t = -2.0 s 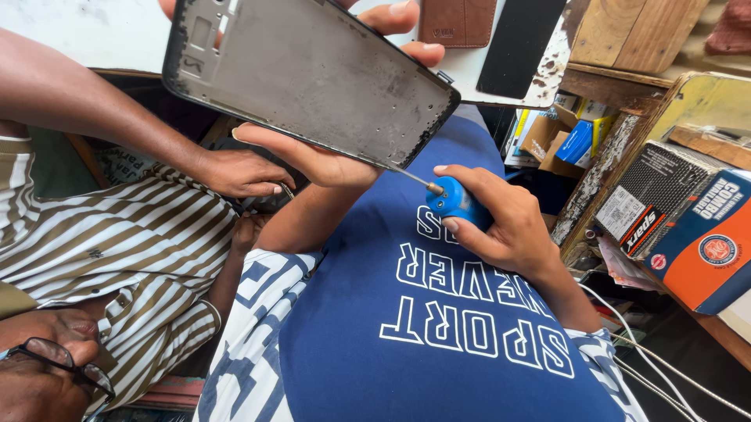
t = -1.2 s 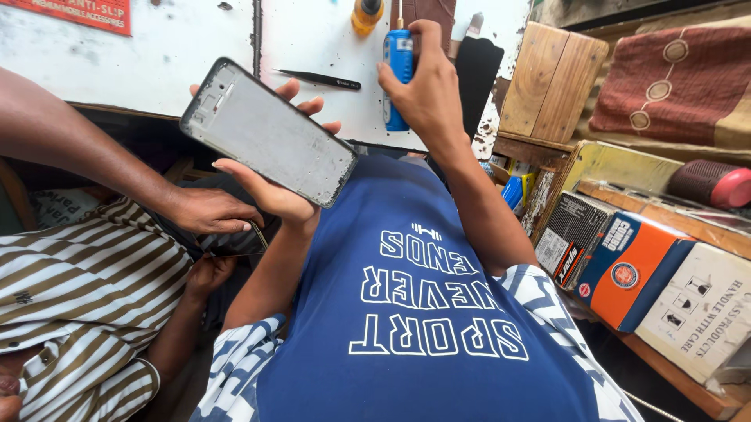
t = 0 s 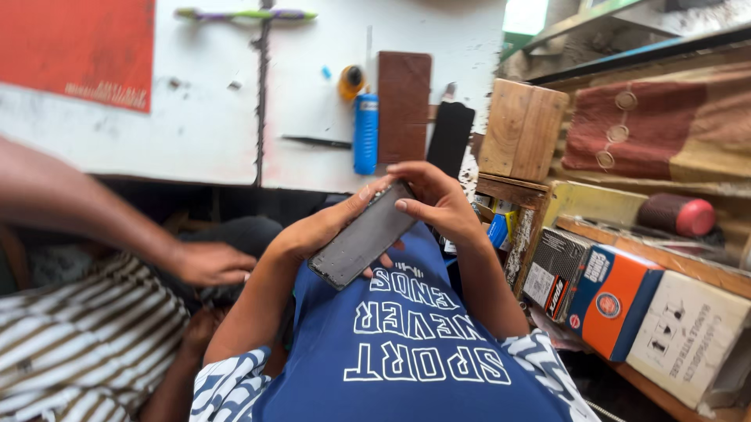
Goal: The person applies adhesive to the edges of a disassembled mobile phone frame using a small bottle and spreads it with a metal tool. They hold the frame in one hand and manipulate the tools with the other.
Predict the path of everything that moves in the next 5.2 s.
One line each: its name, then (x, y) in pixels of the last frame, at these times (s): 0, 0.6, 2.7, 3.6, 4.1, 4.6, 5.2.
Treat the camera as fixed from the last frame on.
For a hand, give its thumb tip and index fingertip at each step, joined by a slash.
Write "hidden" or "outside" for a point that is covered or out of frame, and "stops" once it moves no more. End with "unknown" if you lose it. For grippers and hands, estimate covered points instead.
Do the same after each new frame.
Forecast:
gray phone frame with black rim: (365, 234) (453, 226) (384, 248) (379, 205) (375, 198) (381, 194) (382, 193)
teal bottle with black nozzle: hidden hidden outside (508, 150) (467, 110) stops
left hand: (361, 189)/(390, 179) (409, 210)/(437, 179) (363, 191)/(398, 196) (331, 143)/(382, 128) (314, 152)/(374, 123) (321, 149)/(380, 119) (327, 153)/(378, 118)
right hand: (401, 206)/(394, 172) (484, 249)/(490, 231) outside (531, 165)/(519, 134) (483, 121)/(484, 87) (473, 117)/(476, 83) (475, 117)/(480, 86)

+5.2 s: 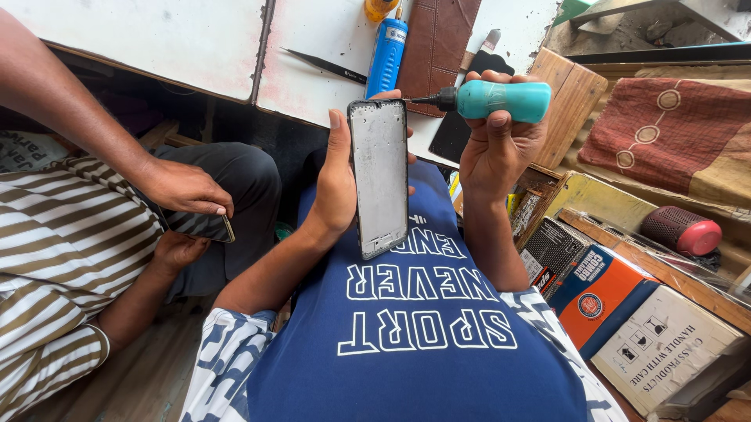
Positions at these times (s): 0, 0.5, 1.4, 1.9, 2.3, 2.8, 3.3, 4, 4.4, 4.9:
gray phone frame with black rim: (379, 177) (376, 168) (377, 166) (373, 161) (372, 155) (368, 150) (363, 143) (360, 135) (356, 128) (346, 119)
teal bottle with black nozzle: (494, 101) (499, 107) (492, 104) (487, 111) (485, 119) (482, 122) (481, 134) (477, 138) (475, 142) (472, 151)
left hand: (327, 116)/(395, 92) (329, 120)/(385, 85) (339, 119)/(389, 84) (331, 114)/(385, 79) (329, 106)/(381, 77) (323, 106)/(376, 75) (314, 100)/(371, 68) (306, 98)/(365, 61) (296, 91)/(367, 72) (280, 83)/(362, 68)
right hand: (501, 116)/(515, 82) (509, 123)/(522, 87) (499, 121)/(515, 84) (494, 127)/(509, 92) (492, 132)/(506, 100) (491, 136)/(505, 103) (489, 148)/(502, 113) (486, 154)/(500, 118) (483, 158)/(499, 121) (481, 167)/(497, 129)

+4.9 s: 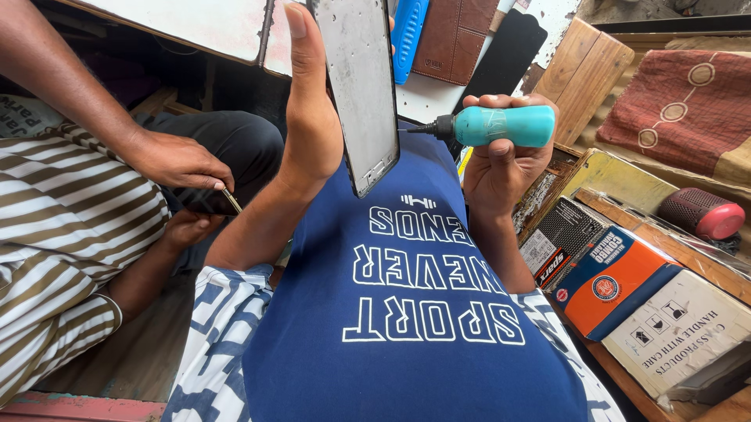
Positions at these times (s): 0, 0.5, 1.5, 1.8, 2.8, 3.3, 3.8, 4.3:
gray phone frame with black rim: (359, 82) (346, 75) (348, 66) (407, 123) (412, 143) (413, 147) (414, 139) (414, 120)
teal bottle with black nozzle: (494, 125) (492, 131) (510, 148) (541, 105) (513, 86) (505, 90) (504, 118) (451, 206)
left hand: (286, 35)/(379, 23) (268, 27)/outside (240, 25)/(360, 3) (327, 25)/outside (364, 49)/(451, 46) (368, 51)/(454, 47) (364, 40)/(449, 45) (374, 27)/(454, 35)
right hand: (504, 144)/(523, 102) (501, 151)/(520, 109) (520, 172)/(547, 118) (526, 145)/(591, 89) (490, 123)/(564, 66) (483, 127)/(557, 65) (484, 158)/(553, 101) (449, 236)/(486, 177)

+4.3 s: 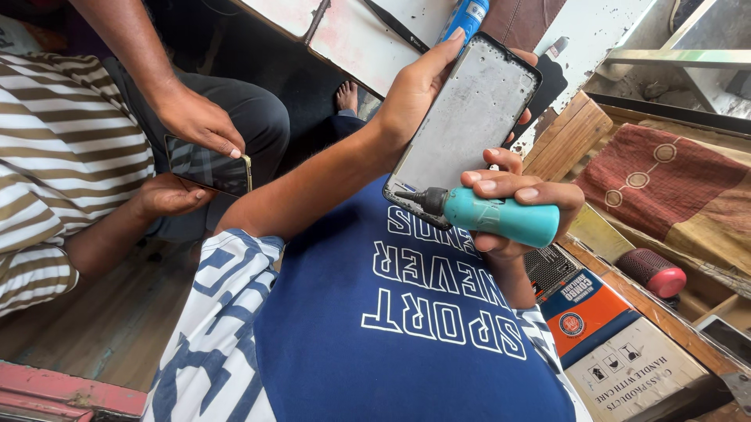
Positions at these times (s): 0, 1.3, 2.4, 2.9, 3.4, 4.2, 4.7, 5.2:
gray phone frame with black rim: (465, 129) (464, 132) (464, 142) (464, 145) (460, 148) (427, 145) (413, 147) (401, 148)
teal bottle with black nozzle: (493, 215) (481, 214) (509, 177) (540, 163) (565, 141) (688, 63) outside outside
left hand: (455, 33)/(525, 61) (460, 35)/(530, 67) (466, 43)/(532, 75) (471, 45)/(529, 74) (467, 50)/(515, 77) (421, 48)/(492, 76) (393, 63)/(458, 78) (373, 66)/(441, 77)
right hand: (486, 242)/(531, 194) (500, 237)/(541, 188) (528, 196)/(578, 151) (541, 183)/(593, 133) (556, 159)/(610, 113) (651, 104)/(663, 72) (601, 9)/outside outside

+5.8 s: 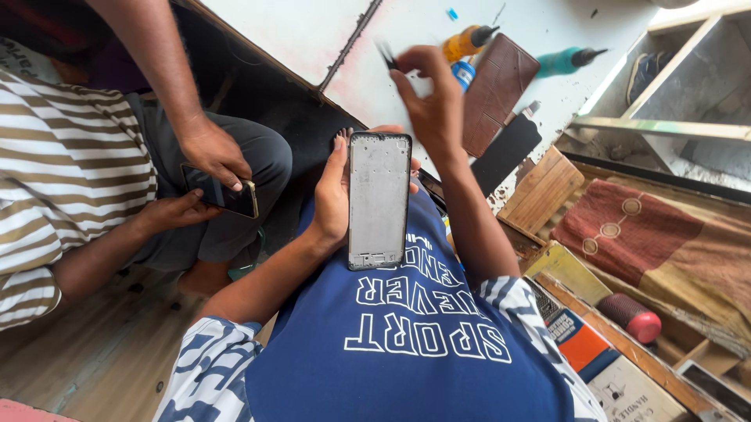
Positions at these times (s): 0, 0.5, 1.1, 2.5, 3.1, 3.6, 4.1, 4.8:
gray phone frame with black rim: (379, 200) (387, 200) (390, 201) (398, 211) (399, 215) (401, 217) stops
black metal tweezers: (388, 59) (435, 116) (442, 137) (451, 195) (454, 191) (461, 203) (461, 210) (442, 232)
left hand: (335, 134)/(400, 131) (351, 133)/(412, 133) (356, 132)/(416, 136) (388, 146)/(428, 161) (396, 146)/(437, 162) (397, 151)/(431, 167) (399, 150)/(436, 166) (410, 150)/(451, 163)
right hand: (391, 77)/(400, 60) (444, 121)/(460, 112) (455, 140)/(469, 128) (436, 183)/(437, 168) (432, 175)/(434, 165) (431, 181)/(433, 172) (429, 195)/(424, 187) (420, 217)/(415, 211)

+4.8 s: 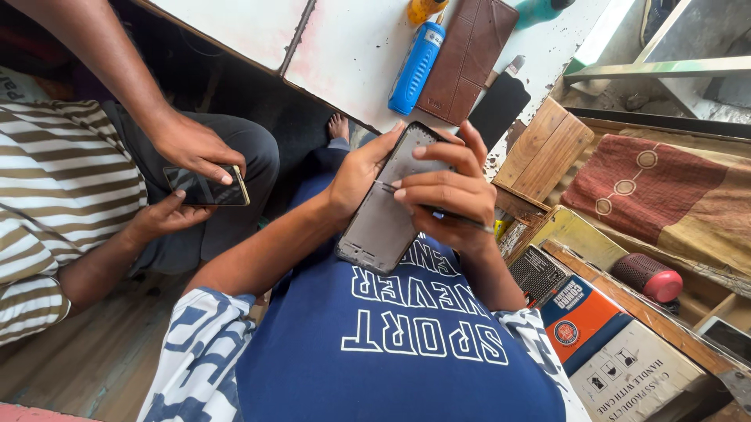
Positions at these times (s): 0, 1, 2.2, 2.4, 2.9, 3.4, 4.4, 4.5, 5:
black metal tweezers: (437, 209) (447, 189) (481, 165) (477, 171) (486, 184) (478, 173) (479, 168) (483, 170) (491, 179)
left hand: (394, 121)/(441, 132) (380, 102)/(454, 138) (406, 117)/(449, 153) (407, 120)/(450, 148) (407, 123)/(451, 145) (412, 122)/(453, 143) (410, 121)/(449, 141) (409, 122)/(451, 138) (409, 120)/(455, 135)
right hand: (410, 196)/(402, 190) (425, 179)/(420, 175) (447, 151)/(451, 140) (449, 150)/(452, 143) (459, 153)/(466, 152) (451, 151)/(470, 145) (446, 147)/(468, 151) (448, 149)/(472, 152) (456, 161)/(479, 160)

